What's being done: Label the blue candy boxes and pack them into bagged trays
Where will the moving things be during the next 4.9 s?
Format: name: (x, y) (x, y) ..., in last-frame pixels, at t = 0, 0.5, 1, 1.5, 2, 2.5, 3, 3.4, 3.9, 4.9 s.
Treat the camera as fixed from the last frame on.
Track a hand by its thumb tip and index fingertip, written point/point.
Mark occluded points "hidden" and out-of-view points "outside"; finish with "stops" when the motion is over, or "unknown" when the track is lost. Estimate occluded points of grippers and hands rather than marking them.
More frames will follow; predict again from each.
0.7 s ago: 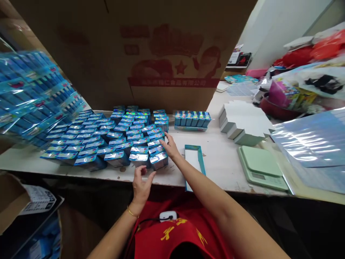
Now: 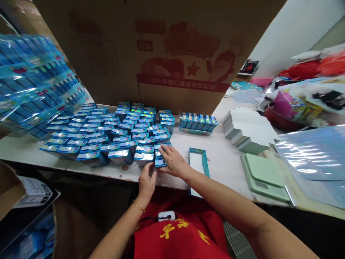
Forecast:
blue and white cardboard tray: (198, 169) (198, 169) (198, 169) (198, 169) (201, 180) (202, 181) (203, 182) (204, 179) (205, 177) (208, 177)
bunch of three blue candy boxes: (162, 155) (164, 155) (165, 156) (161, 154) (203, 154) (202, 157) (202, 157) (205, 158) (204, 153) (207, 151)
left hand: (156, 170)/(154, 163) (161, 172)/(154, 161) (163, 169)/(155, 155) (163, 170)/(155, 155) (190, 177)/(186, 163) (188, 177)/(190, 165) (192, 178)/(194, 166) (192, 176)/(193, 165) unknown
right hand: (158, 170)/(158, 148) (168, 145)/(168, 138) (164, 154)/(162, 144) (161, 168)/(158, 143) (207, 165)/(207, 139) (205, 169)/(201, 144) (202, 171)/(202, 146) (197, 156)/(197, 140) (224, 150)/(214, 142) (163, 149)/(154, 131)

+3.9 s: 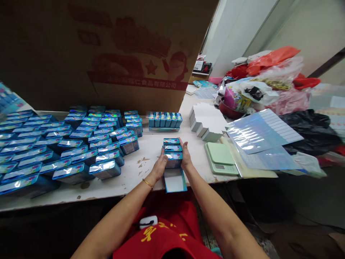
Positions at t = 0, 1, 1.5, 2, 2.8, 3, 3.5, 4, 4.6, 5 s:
blue and white cardboard tray: (175, 174) (177, 173) (177, 173) (177, 173) (177, 173) (178, 168) (180, 168) (178, 170) (178, 165) (176, 164)
bunch of three blue candy boxes: (127, 140) (126, 145) (140, 167) (164, 184) (181, 170) (181, 171) (179, 170) (175, 172) stops
right hand: (187, 145)/(181, 139) (131, 154)/(118, 137) (139, 173)/(144, 149) (181, 181)/(173, 163) (192, 170)/(192, 155) (190, 169)/(187, 154) (186, 165)/(179, 156) (170, 190)/(164, 165) (175, 167)/(173, 151) (245, 158)/(247, 157)

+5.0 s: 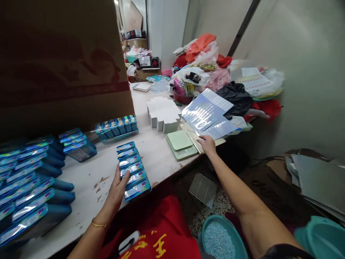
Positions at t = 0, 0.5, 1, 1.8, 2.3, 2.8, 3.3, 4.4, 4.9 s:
blue and white cardboard tray: (133, 173) (133, 173) (133, 173) (133, 173) (133, 173) (133, 173) (133, 173) (118, 215) (121, 216)
bunch of three blue candy boxes: (128, 153) (128, 153) (128, 153) (128, 153) (128, 153) (128, 153) (128, 153) (112, 187) (118, 187)
bunch of three blue candy boxes: (135, 180) (135, 180) (135, 180) (135, 180) (135, 180) (135, 180) (135, 180) (121, 230) (122, 233)
clear plastic bag: (195, 138) (197, 136) (117, 162) (107, 177) (109, 190) (110, 159) (97, 106) (105, 154) (110, 160)
left hand: (125, 169)/(119, 162) (132, 171)/(120, 160) (120, 174)/(125, 169) (111, 198)/(111, 185) (83, 205)/(71, 192) (93, 171)/(91, 172) (90, 133)/(94, 131) (98, 178)/(103, 181) (106, 184)/(106, 183)
right hand: (196, 139)/(198, 137) (205, 133)/(202, 138) (133, 189)/(131, 189) (117, 181)/(123, 183) (144, 166)/(144, 165) (126, 150)/(134, 142) (126, 122)/(130, 125) (122, 166)/(121, 170) (128, 171)/(127, 172)

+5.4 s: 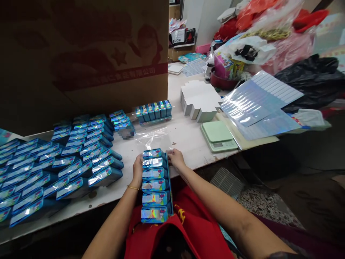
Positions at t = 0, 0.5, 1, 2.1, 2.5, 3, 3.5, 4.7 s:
blue and white cardboard tray: (158, 186) (159, 185) (159, 186) (159, 185) (158, 186) (157, 172) (155, 168) (162, 171)
bunch of three blue candy boxes: (154, 164) (157, 163) (156, 164) (157, 164) (155, 164) (160, 152) (159, 150) (175, 163)
bunch of three blue candy boxes: (155, 199) (160, 197) (160, 199) (160, 197) (160, 198) (155, 180) (145, 173) (148, 171)
clear plastic bag: (153, 142) (151, 141) (154, 145) (156, 155) (158, 176) (157, 167) (154, 162) (162, 166)
left hand: (145, 159)/(146, 155) (145, 158)/(141, 148) (143, 157)/(144, 158) (147, 172)/(147, 174) (145, 209)/(146, 213) (139, 191)/(139, 194) (131, 194)/(133, 186) (134, 187)/(136, 176)
right hand: (168, 154)/(167, 154) (168, 153)/(165, 150) (168, 153)/(167, 155) (172, 167)/(172, 170) (181, 200)/(183, 204) (166, 204)/(168, 205) (178, 136)/(174, 134) (183, 166)/(180, 165)

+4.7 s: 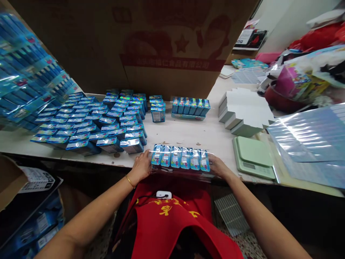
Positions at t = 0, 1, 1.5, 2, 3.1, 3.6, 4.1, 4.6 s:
blue and white cardboard tray: (180, 162) (180, 160) (180, 160) (180, 160) (193, 93) (194, 97) stops
bunch of three blue candy boxes: (195, 160) (196, 158) (196, 158) (196, 158) (207, 90) stops
bunch of three blue candy boxes: (166, 156) (168, 154) (168, 154) (168, 154) (185, 87) (183, 90) stops
clear plastic bag: (180, 158) (179, 156) (181, 156) (181, 156) (195, 89) (194, 92) stops
white cardboard tray blank: (248, 107) (248, 107) (248, 107) (248, 107) (248, 107) (248, 101) (225, 134) (180, 151)
left hand: (151, 163)/(154, 156) (149, 144)/(151, 147) (156, 148)/(153, 146) (156, 148)/(154, 147) (178, 74)/(177, 74) (173, 95)/(170, 96) (174, 163)/(179, 148) (170, 167)/(174, 166)

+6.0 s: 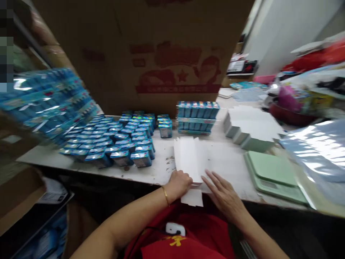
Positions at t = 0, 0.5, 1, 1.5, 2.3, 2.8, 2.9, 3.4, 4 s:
white cardboard tray blank: (188, 165) (195, 167) (192, 160) (188, 157) (188, 159) (186, 161) (186, 169) (176, 192) (178, 196)
left hand: (192, 185)/(189, 185) (191, 186)/(192, 188) (195, 181)/(190, 185) (185, 178)/(188, 178) (188, 186)/(187, 187) (174, 157)/(173, 149) (173, 155)/(166, 147) (166, 164)/(170, 160) (171, 163)/(171, 157)
right hand: (210, 192)/(202, 179) (204, 196)/(199, 187) (200, 188)/(194, 177) (204, 187)/(201, 173) (201, 189)/(198, 171) (182, 187)/(180, 188) (178, 200)/(177, 201) (179, 168)/(174, 164) (183, 164)/(180, 162)

